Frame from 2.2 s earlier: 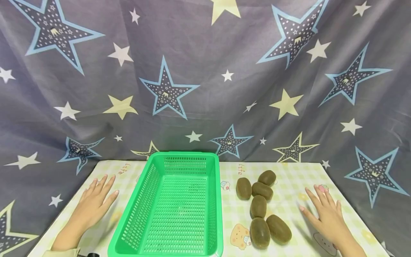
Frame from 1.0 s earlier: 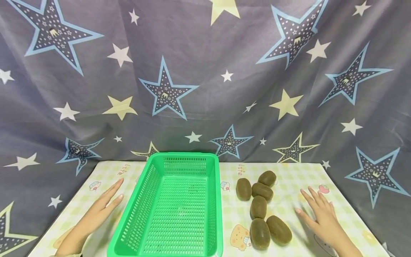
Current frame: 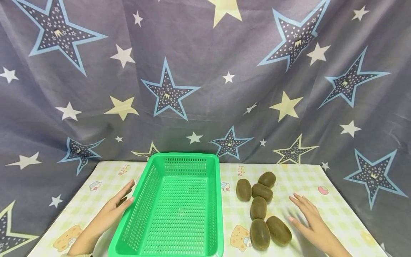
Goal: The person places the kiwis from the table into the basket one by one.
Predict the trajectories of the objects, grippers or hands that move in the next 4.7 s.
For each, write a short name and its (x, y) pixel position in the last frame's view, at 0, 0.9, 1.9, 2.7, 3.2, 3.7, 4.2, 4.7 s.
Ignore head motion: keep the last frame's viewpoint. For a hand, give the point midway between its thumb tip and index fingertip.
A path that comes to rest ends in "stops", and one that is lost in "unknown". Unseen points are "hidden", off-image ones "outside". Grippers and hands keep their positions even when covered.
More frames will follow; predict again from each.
brown kiwi: (279, 231) (279, 231) (279, 231) (279, 230) (279, 230) (280, 229) (277, 220) (268, 213)
right hand: (283, 206) (279, 209) (271, 218) (271, 222) (272, 222) (272, 222) (270, 213) (262, 206)

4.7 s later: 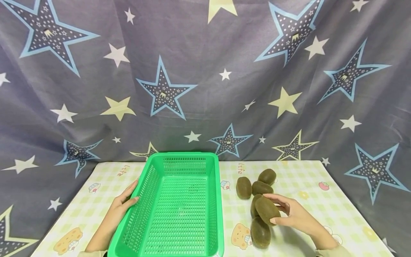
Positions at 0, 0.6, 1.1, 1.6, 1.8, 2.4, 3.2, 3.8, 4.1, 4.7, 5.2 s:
brown kiwi: (268, 211) (255, 202) (240, 195) (224, 192) (218, 190) (209, 190) (167, 183) stops
right hand: (262, 205) (248, 196) (234, 189) (219, 185) (212, 184) (202, 184) (203, 184) (219, 193) (233, 201) (252, 213) (255, 219)

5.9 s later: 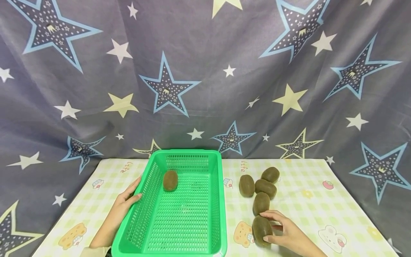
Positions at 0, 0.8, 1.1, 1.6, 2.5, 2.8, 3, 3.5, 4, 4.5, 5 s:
brown kiwi: (262, 231) (261, 232) (260, 232) (257, 225) (249, 214) (246, 209) (243, 207) (234, 200) (224, 194) (215, 194) (214, 194)
right hand: (255, 222) (253, 226) (253, 226) (250, 219) (243, 209) (240, 204) (237, 202) (229, 195) (218, 191) (208, 188) (206, 189)

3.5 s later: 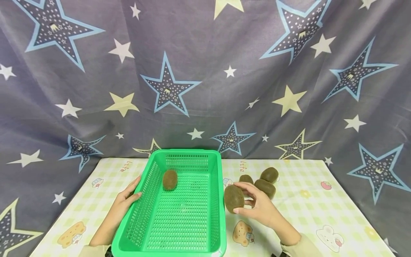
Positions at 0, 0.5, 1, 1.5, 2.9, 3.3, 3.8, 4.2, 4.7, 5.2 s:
brown kiwi: (234, 199) (223, 194) (215, 193) (213, 193) (158, 228) stops
right hand: (228, 194) (217, 190) (208, 188) (206, 188) (245, 197) (254, 199) (256, 200) (255, 201) (252, 203) (251, 204)

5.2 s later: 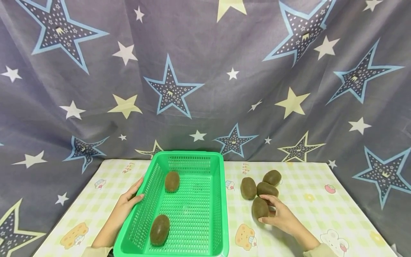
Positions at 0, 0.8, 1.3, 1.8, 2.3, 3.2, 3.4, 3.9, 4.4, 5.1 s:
brown kiwi: (260, 210) (259, 208) (255, 205) (249, 201) (240, 196) (222, 194) (220, 195) (217, 197) (215, 200) (171, 193)
right hand: (254, 207) (254, 205) (248, 201) (244, 197) (235, 193) (217, 190) (215, 191) (212, 193) (209, 195) (228, 196)

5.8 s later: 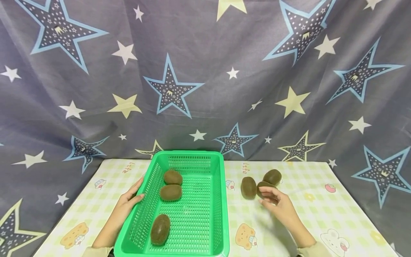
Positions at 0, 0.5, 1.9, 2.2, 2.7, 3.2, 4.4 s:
brown kiwi: (267, 189) (267, 190) (267, 191) (268, 191) (265, 189) (257, 190) (231, 195)
right hand: (254, 195) (263, 190) (264, 189) (265, 189) (262, 187) (252, 189) (229, 194)

